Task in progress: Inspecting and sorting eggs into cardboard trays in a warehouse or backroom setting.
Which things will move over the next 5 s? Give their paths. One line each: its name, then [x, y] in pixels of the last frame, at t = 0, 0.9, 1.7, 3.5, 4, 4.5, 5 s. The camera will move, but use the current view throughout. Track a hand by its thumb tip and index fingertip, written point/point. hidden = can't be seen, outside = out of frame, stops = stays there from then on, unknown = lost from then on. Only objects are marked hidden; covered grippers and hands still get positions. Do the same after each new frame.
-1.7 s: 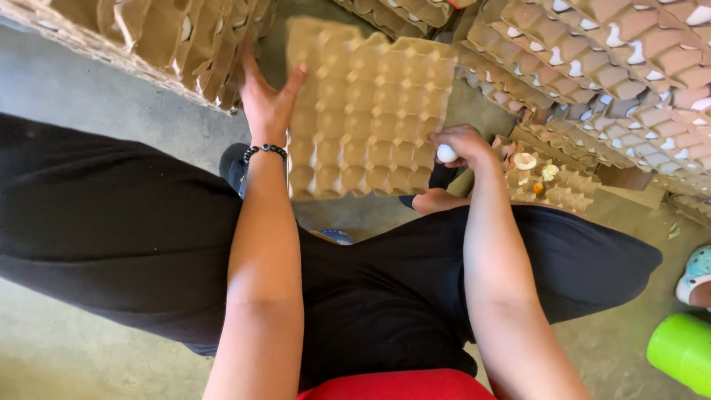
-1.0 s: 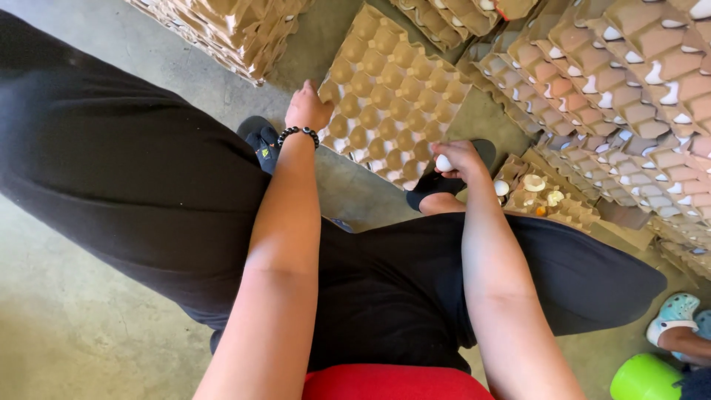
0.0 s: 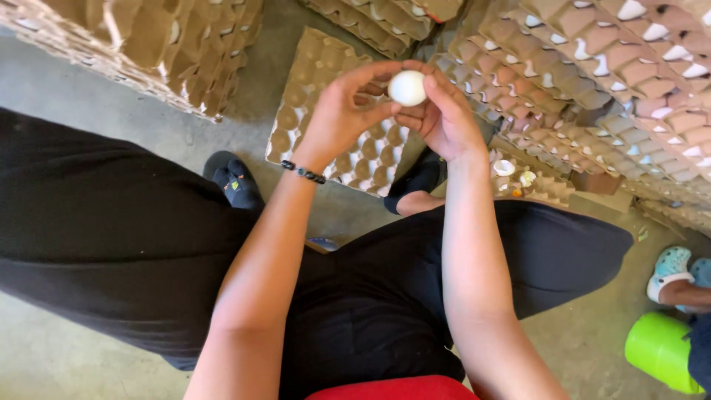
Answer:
white egg: [407, 88] [330, 92] [291, 123] [299, 118] [296, 115] [293, 120] [290, 126]
left hand: [396, 110]/[395, 66] [321, 77]/[315, 84] [294, 133]/[286, 115] [283, 119]/[286, 107] [284, 121]/[286, 108] [307, 78]/[303, 57] outside
right hand: [431, 78]/[408, 71] [336, 92]/[335, 79] [301, 137]/[291, 118] unknown

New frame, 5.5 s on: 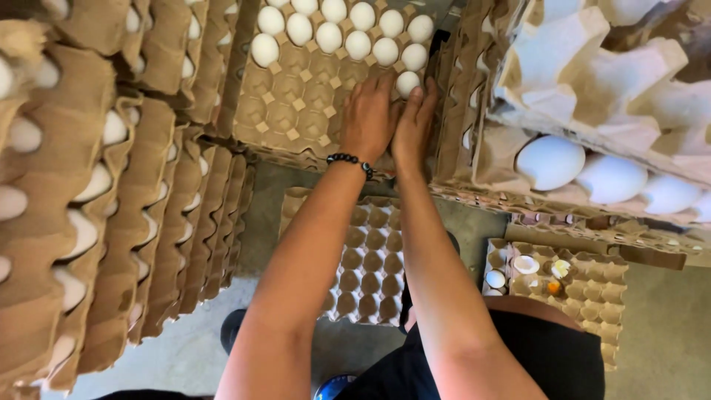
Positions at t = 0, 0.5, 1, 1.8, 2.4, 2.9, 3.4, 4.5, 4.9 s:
white egg: [264, 49] [264, 49] [264, 49] [262, 58] [279, 221] [284, 290] [295, 295] [291, 305] [290, 310]
white egg: [408, 83] [404, 79] [377, 72] [343, 93] [334, 204] [309, 284] [316, 288] [313, 304] [313, 304]
left hand: [395, 103]/[391, 72] [409, 89]/[396, 64] [336, 86]/[331, 42] [254, 58]/[234, 45] [254, 204]/[284, 190] [300, 285]/[278, 270] [304, 297]/[292, 280] [293, 269]/[286, 253] [297, 188]/[289, 175]
right hand: [417, 89]/[430, 77] [423, 90]/[424, 76] [385, 68]/[390, 52] [355, 90]/[347, 85] [342, 168]/[319, 193] [312, 294]/[309, 273] [332, 286]/[315, 273] [308, 255]/[303, 246] [337, 139]/[338, 131]

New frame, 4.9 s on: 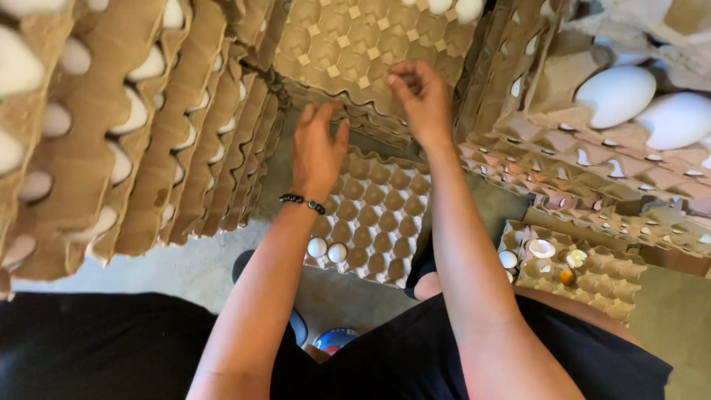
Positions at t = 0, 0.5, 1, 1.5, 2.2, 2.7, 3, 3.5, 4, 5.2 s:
white egg: [440, 4] [440, 4] [440, 4] [446, 7] [408, 11] [373, 20] [356, 66] [350, 137] [318, 191] [355, 251]
white egg: [469, 9] [469, 9] [463, 22] [466, 22] outside [428, 27] [413, 71] [396, 128] [374, 175] [367, 255]
left hand: [345, 122]/[338, 107] [416, 24]/outside [442, 33]/outside [437, 9]/outside outside/[410, 2] outside/[382, 1] [332, 34]/[371, 38] [321, 112]/[360, 123] [287, 159]/[329, 176] [358, 263]/[353, 244]
right hand: [392, 79]/[394, 71] [464, 37]/outside [460, 33]/outside [460, 10]/outside outside outside [435, 36]/[406, 46] [430, 80]/[382, 110] [400, 121]/[353, 170] [371, 265]/[371, 253]

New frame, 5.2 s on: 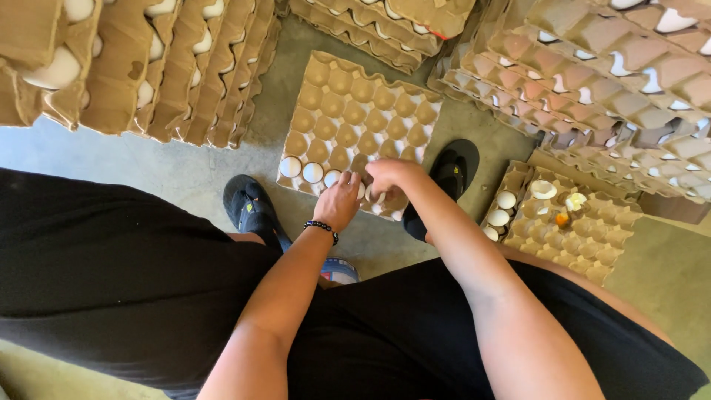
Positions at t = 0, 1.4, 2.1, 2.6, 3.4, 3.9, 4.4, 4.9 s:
white egg: [358, 189] [355, 186] [346, 202] stops
white egg: [372, 191] hidden [367, 208] stops
white egg: outside outside outside outside outside outside outside [398, 31]
white egg: outside outside outside outside outside outside outside [344, 35]
left hand: [360, 202]/[356, 182] [357, 199]/[354, 184] [363, 14]/outside outside outside outside outside [309, 38]/[337, 17]
right hand: [375, 203]/[374, 193] [368, 203]/[376, 186] outside outside outside outside outside [430, 11]/[385, 11]

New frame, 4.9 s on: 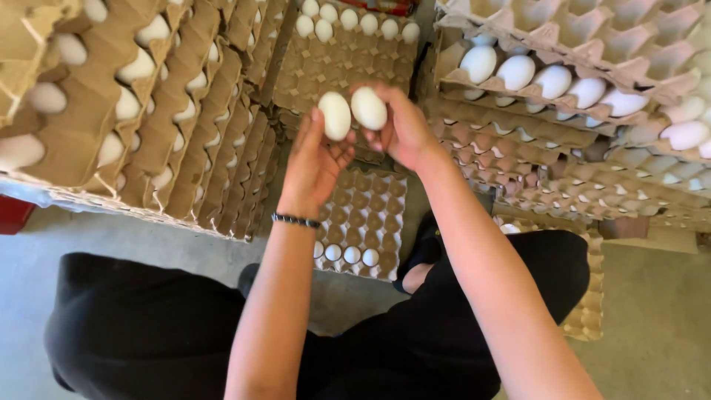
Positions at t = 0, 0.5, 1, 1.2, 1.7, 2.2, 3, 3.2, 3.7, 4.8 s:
white egg: [369, 108] [392, 197] [394, 190] [402, 189] [410, 190] [412, 193] [393, 195] [399, 192] [401, 244] [389, 241]
white egg: [334, 116] [361, 195] [364, 187] [364, 184] [370, 186] [368, 191] [365, 194] [368, 192] [385, 228] [397, 222]
left hand: [314, 116]/[329, 104] [352, 204]/[352, 172] [356, 197]/[362, 175] [348, 186]/[362, 172] [347, 184]/[379, 185] [353, 187]/[366, 174] [350, 189]/[364, 174] [358, 191]/[363, 179] [393, 236]/[384, 218] [389, 238]/[391, 215]
right hand: [381, 89]/[356, 95] [401, 176]/[379, 178] [406, 168]/[382, 175] [418, 168]/[389, 173] [420, 165]/[393, 184] [420, 174]/[404, 182] [400, 197]/[395, 172] [403, 190]/[397, 176] [402, 253]/[401, 236] [398, 231]/[399, 216]

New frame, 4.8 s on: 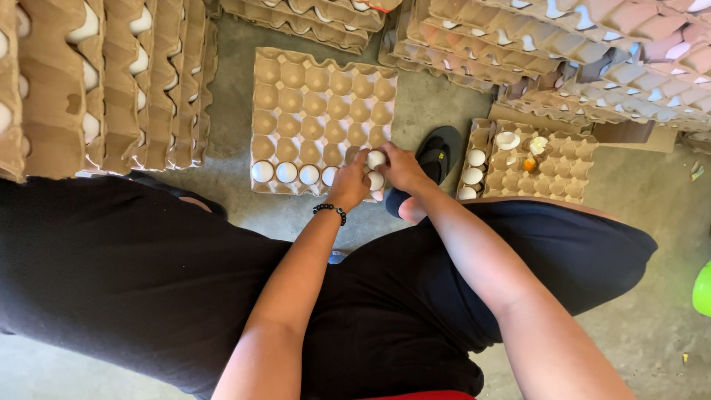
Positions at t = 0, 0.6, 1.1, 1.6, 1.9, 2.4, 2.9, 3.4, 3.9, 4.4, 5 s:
white egg: hidden hidden hidden outside outside outside outside [291, 75] [349, 159] stops
left hand: [366, 177]/[369, 150] [367, 176]/[371, 148] [309, 45]/[301, 23] outside outside outside outside [275, 86]/[282, 84] [346, 175]/[347, 162] [351, 177]/[343, 166] [338, 172]/[338, 159]
right hand: [376, 168]/[378, 150] [378, 165]/[375, 145] [335, 24]/[333, 2] outside outside outside outside [300, 84]/[283, 65] [347, 165]/[358, 158] [351, 165]/[354, 156] [355, 154]/[351, 147]

